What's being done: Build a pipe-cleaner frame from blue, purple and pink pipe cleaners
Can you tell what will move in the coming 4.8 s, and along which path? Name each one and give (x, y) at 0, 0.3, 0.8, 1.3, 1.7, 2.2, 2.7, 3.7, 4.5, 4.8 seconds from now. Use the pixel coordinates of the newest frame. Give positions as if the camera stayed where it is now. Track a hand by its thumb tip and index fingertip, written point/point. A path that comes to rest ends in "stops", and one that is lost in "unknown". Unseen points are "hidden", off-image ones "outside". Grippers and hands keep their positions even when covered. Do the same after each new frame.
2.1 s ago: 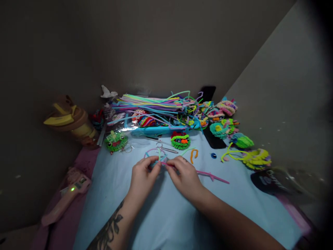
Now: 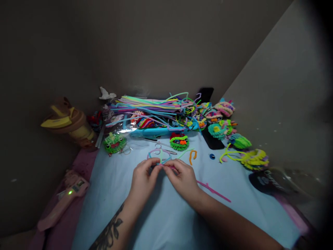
pastel blue, purple and green pipe-cleaner frame: (159, 156) (160, 158) (161, 161) (161, 165) (163, 165) (163, 158) (163, 162) (161, 158) (152, 156) (146, 150)
long pink pipe cleaner: (200, 184) (200, 183) (199, 173) (200, 171) (198, 166) (201, 173) (200, 170) (199, 171) (171, 159) (176, 153)
left hand: (159, 165)/(160, 162) (161, 166)/(161, 162) (163, 165)/(159, 159) (162, 166)/(160, 164) (162, 168)/(164, 166) (160, 164)/(160, 163) (155, 165)/(159, 162) (161, 165)/(160, 161) (152, 158)/(148, 157) (142, 153)/(137, 152)
right hand: (166, 166)/(163, 168) (167, 166)/(164, 169) (166, 167)/(163, 166) (170, 167)/(165, 166) (169, 166)/(165, 166) (172, 161)/(169, 163) (171, 163)/(166, 159) (169, 163)/(166, 163) (173, 161)/(169, 159) (182, 153)/(179, 152)

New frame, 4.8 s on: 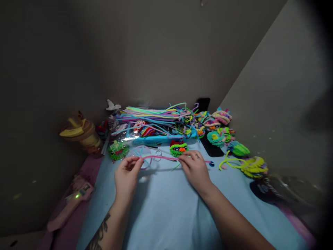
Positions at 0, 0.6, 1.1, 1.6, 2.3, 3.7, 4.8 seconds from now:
pastel blue, purple and green pipe-cleaner frame: (147, 157) (163, 154) (164, 156) (164, 156) (166, 156) (165, 161) (167, 156)
long pink pipe cleaner: (175, 160) (189, 151) (179, 162) (182, 167) (184, 166) (177, 170) (179, 164)
left hand: (143, 159)/(139, 158) (165, 157)/(160, 157) (164, 161)/(159, 162) (166, 165)/(163, 165) (169, 167)/(165, 166) (165, 162)/(159, 161) (167, 164)/(166, 160)
right hand: (181, 160)/(177, 159) (197, 154)/(197, 154) (175, 164)/(177, 164) (171, 167)/(174, 162) (168, 170)/(170, 170) (161, 192)/(164, 200) (171, 165)/(173, 167)

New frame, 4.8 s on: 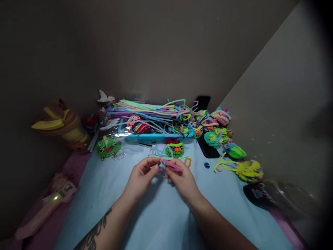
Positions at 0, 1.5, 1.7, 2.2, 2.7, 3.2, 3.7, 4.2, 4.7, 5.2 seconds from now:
pastel blue, purple and green pipe-cleaner frame: (161, 156) (162, 163) (160, 163) (161, 165) (160, 164) (162, 163) (162, 163) (160, 162) (148, 155) (148, 159)
long pink pipe cleaner: (173, 166) (158, 181) (155, 183) (157, 190) (158, 200) (164, 206) (194, 224) (189, 206) (179, 184) (183, 180)
left hand: (160, 166)/(159, 160) (160, 169)/(160, 172) (158, 166)/(158, 170) (161, 167)/(160, 171) (160, 169)/(161, 172) (162, 170)/(163, 175) (163, 171)/(163, 178) (157, 166)/(157, 170) (146, 158)/(143, 164) (147, 159)/(140, 159)
right hand: (165, 167)/(167, 168) (169, 171)/(168, 171) (168, 167)/(169, 164) (166, 169)/(168, 172) (166, 169)/(164, 170) (167, 169)/(166, 169) (168, 170)/(165, 173) (174, 167)/(166, 165) (164, 178)/(156, 176) (166, 179)/(161, 177)

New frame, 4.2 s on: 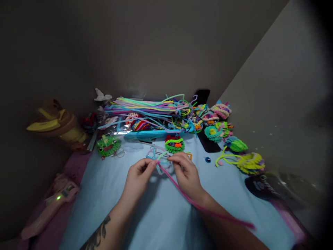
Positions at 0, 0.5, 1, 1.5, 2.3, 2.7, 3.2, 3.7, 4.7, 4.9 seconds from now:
pastel blue, purple and green pipe-cleaner frame: (160, 159) (148, 152) (147, 156) (149, 157) (147, 155) (159, 162) (158, 160) (157, 158) (160, 160) (160, 161)
long pink pipe cleaner: (190, 201) (179, 179) (184, 175) (184, 177) (192, 166) (184, 151) (169, 147) stops
left hand: (157, 163)/(157, 167) (146, 155)/(143, 161) (147, 156)/(140, 157) (148, 157)/(140, 158) (151, 164)/(151, 162) (161, 168)/(160, 166) (161, 169)/(158, 169) (158, 166)/(154, 166) (159, 168)/(157, 169) (160, 171)/(159, 171)
right hand: (174, 163)/(166, 161) (164, 174)/(157, 173) (167, 176)/(162, 174) (167, 178)/(162, 176) (179, 170)/(176, 164) (165, 167)/(163, 165) (164, 167)/(166, 170) (165, 167)/(165, 169) (167, 167)/(165, 163) (167, 167)/(166, 169)

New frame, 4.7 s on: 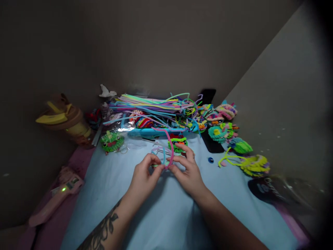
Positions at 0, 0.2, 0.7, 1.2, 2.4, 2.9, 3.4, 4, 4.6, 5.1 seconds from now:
pastel blue, purple and green pipe-cleaner frame: (163, 158) (164, 158) (166, 157) (164, 156) (158, 152) (162, 154) (163, 155) (149, 148) (147, 150) (163, 158)
long pink pipe cleaner: (172, 147) (170, 146) (177, 142) (172, 145) (196, 174) (194, 174) (185, 173) (159, 149) (151, 166) (160, 180)
left hand: (162, 165)/(160, 166) (163, 168)/(162, 168) (159, 164)/(158, 163) (163, 165)/(160, 167) (155, 161)/(154, 163) (156, 164)/(157, 166) (155, 165)/(159, 167) (150, 156)/(145, 157) (149, 153)/(141, 155) (166, 167)/(155, 157)
right hand: (170, 164)/(169, 161) (170, 164)/(170, 166) (174, 158)/(174, 164) (167, 162)/(168, 167) (192, 156)/(190, 153) (183, 158)/(180, 159) (164, 167)/(164, 171) (161, 174)/(162, 165) (170, 169)/(170, 173) (172, 165)/(169, 164)

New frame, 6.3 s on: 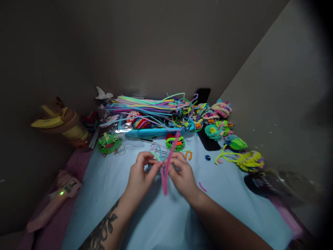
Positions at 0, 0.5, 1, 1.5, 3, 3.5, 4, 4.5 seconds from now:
pastel blue, purple and green pipe-cleaner frame: (160, 156) (158, 155) (158, 160) (163, 165) (163, 155) (164, 158) (164, 158) (161, 158)
long pink pipe cleaner: (166, 171) (145, 157) (162, 160) (176, 144) (188, 142) (184, 143) (185, 143) (180, 140)
left hand: (158, 164)/(152, 158) (157, 159)/(149, 157) (159, 163)/(152, 161) (164, 170)/(159, 167) (153, 161)/(152, 161) (160, 164)/(155, 164) (158, 162)/(153, 159) (153, 158)/(149, 157)
right hand: (168, 163)/(164, 164) (161, 174)/(155, 175) (165, 176)/(163, 181) (172, 158)/(174, 161) (171, 157)/(170, 162) (166, 162)/(166, 163) stops

